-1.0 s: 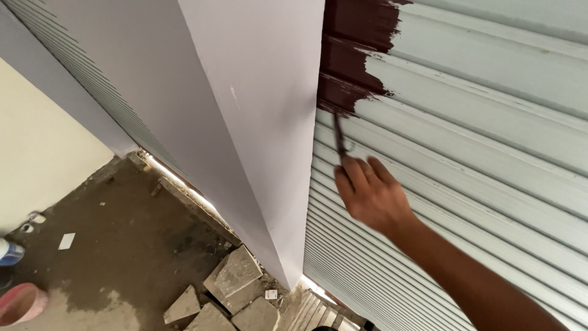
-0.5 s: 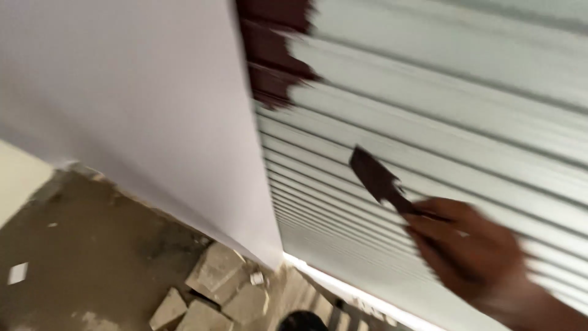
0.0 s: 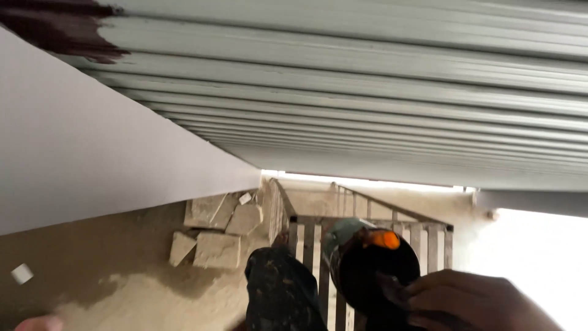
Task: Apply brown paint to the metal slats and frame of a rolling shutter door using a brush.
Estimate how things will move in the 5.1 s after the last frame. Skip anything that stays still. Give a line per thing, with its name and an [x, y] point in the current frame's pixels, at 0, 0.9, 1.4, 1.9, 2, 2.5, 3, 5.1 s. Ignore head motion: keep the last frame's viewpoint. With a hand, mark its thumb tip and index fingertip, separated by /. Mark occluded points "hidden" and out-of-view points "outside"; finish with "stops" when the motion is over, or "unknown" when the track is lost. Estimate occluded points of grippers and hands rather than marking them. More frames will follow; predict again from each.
dark flat paintbrush: [401, 296] [397, 239] hidden hidden hidden hidden hidden hidden
orange-handled paintbrush: [379, 240] [379, 240] [379, 240] [354, 228] [358, 233] [359, 256] [365, 267] [350, 286]
right hand: [425, 307]/[418, 295] [393, 239]/[396, 231] [371, 259]/[391, 240] [347, 234]/[349, 228] [350, 236]/[350, 233] [355, 258]/[356, 259] [354, 274]/[352, 266] [351, 328]/[353, 315]

